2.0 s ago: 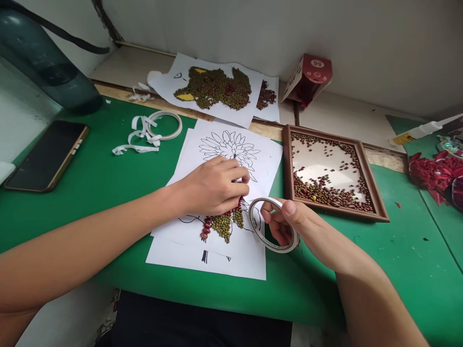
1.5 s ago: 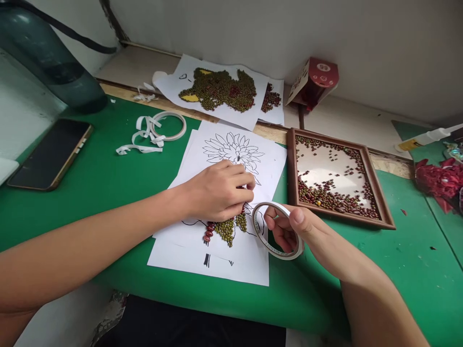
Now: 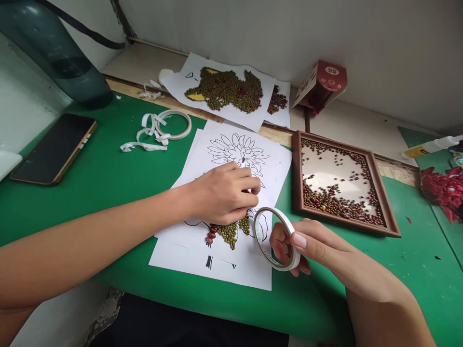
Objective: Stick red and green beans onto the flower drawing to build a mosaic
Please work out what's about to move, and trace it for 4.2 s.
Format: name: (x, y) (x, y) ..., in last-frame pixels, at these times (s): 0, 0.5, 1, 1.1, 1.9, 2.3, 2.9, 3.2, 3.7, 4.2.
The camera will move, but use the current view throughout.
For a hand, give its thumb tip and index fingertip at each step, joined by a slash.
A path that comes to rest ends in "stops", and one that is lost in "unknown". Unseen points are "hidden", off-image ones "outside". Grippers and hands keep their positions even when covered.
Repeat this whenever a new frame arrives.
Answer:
left hand: (246, 204)/(247, 206) (247, 206)/(248, 205) (247, 205)/(249, 206) (248, 206)/(249, 206) (254, 208)/(246, 206) stops
right hand: (284, 233)/(280, 260) (283, 229)/(279, 257) (284, 223)/(279, 253) (285, 224)/(279, 253) (291, 220)/(268, 245) (295, 220)/(263, 243) (290, 223)/(256, 235) (291, 227)/(264, 245) (286, 233)/(274, 241) (295, 234)/(272, 207)

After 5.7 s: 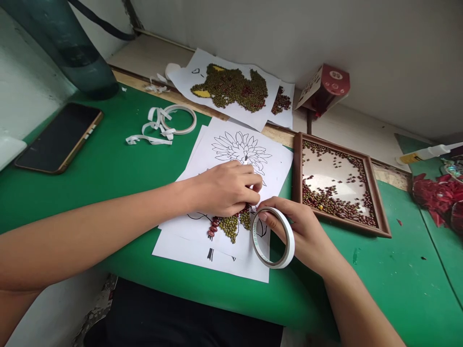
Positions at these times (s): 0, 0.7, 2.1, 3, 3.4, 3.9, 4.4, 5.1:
white double-sided tape roll: (273, 237) (270, 239) (270, 243) (272, 245) (273, 247) (274, 249) (273, 250) (273, 253)
right hand: (258, 215)/(256, 216) (259, 217)/(258, 224) (258, 221)/(256, 226) (254, 225)/(253, 225) (255, 226)/(253, 225) (255, 227)/(254, 228) stops

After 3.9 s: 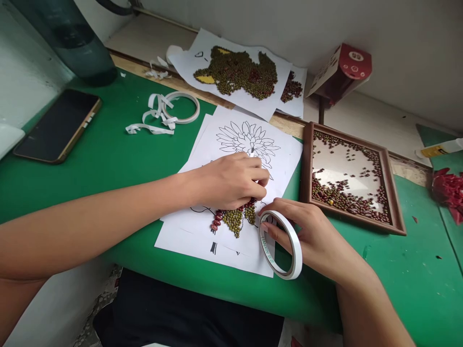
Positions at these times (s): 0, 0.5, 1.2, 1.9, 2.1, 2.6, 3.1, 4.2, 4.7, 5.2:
white double-sided tape roll: (281, 245) (280, 246) (280, 249) (280, 251) (280, 252) (281, 254) (280, 256) (283, 260) stops
right hand: (261, 222)/(260, 223) (261, 222)/(261, 225) (261, 225)/(258, 223) (263, 227)/(257, 224) (263, 228)/(256, 225) (262, 228)/(257, 226) (265, 230)/(257, 227) (266, 234)/(258, 231) stops

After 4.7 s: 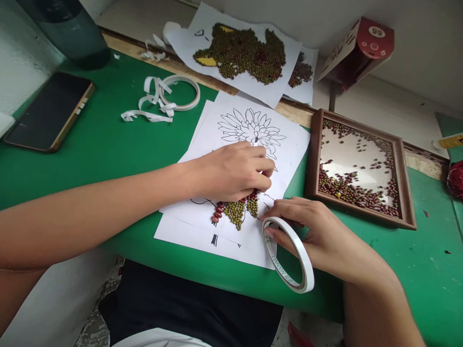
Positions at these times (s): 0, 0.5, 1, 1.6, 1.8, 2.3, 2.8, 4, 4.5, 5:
white double-sided tape roll: (288, 254) (289, 255) (297, 248) (297, 251) (297, 253) (291, 244) (283, 253) (276, 261) (284, 276) (311, 261)
left hand: (255, 182)/(255, 190) (256, 182)/(255, 190) (257, 188)/(257, 190) (265, 220)/(261, 214) (267, 224)/(261, 220) (258, 218)/(260, 220) (260, 215)/(257, 216) (266, 218)/(258, 217) (262, 216)/(256, 220) (259, 223)/(255, 233)
right hand: (269, 227)/(261, 224) (268, 226)/(260, 225) (267, 227)/(263, 224) (273, 231)/(269, 226) (297, 229)/(284, 217) (276, 221)/(276, 218) (273, 221)/(270, 220) (270, 225)/(269, 232) (283, 236)/(280, 245) (328, 230)/(319, 232)

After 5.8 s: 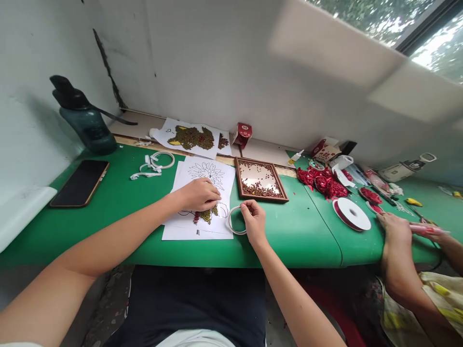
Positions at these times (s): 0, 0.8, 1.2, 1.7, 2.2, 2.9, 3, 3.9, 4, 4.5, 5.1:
white double-sided tape roll: (239, 220) (197, 172) (152, 171) stops
left hand: (217, 201)/(220, 204) (219, 223)/(225, 204) (215, 220)/(224, 199) (168, 196)/(173, 186) (116, 245)/(121, 236) (95, 260)/(102, 256) (101, 255)/(111, 240) (219, 150)/(205, 154) (218, 150)/(203, 152) stops
right hand: (242, 204)/(242, 208) (205, 157)/(209, 163) (179, 167)/(179, 159) (248, 202)/(242, 192) (246, 204)/(239, 194) (246, 205)/(238, 196) (246, 206)/(237, 197) (227, 198)/(222, 199) (228, 184)/(223, 185) (222, 187)/(217, 183) (221, 186)/(217, 185)

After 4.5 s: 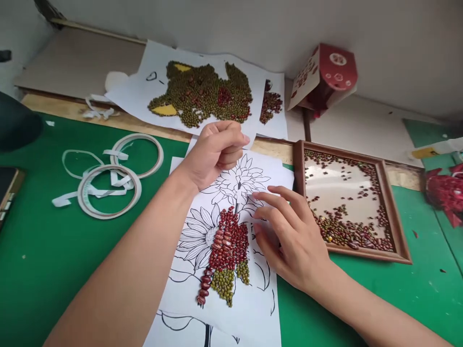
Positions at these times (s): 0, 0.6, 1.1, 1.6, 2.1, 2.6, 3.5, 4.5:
left hand: (247, 135)/(218, 139) (256, 137)/(218, 138) (253, 135)/(219, 139) (261, 142)/(229, 143) (263, 146)/(231, 152) (264, 145)/(232, 152) (263, 141)/(231, 146) (265, 145)/(235, 153)
right hand: (258, 226)/(249, 220) (258, 227)/(248, 223) (269, 234)/(256, 224) (251, 244)/(249, 227) (255, 237)/(245, 225) (258, 231)/(245, 223) stops

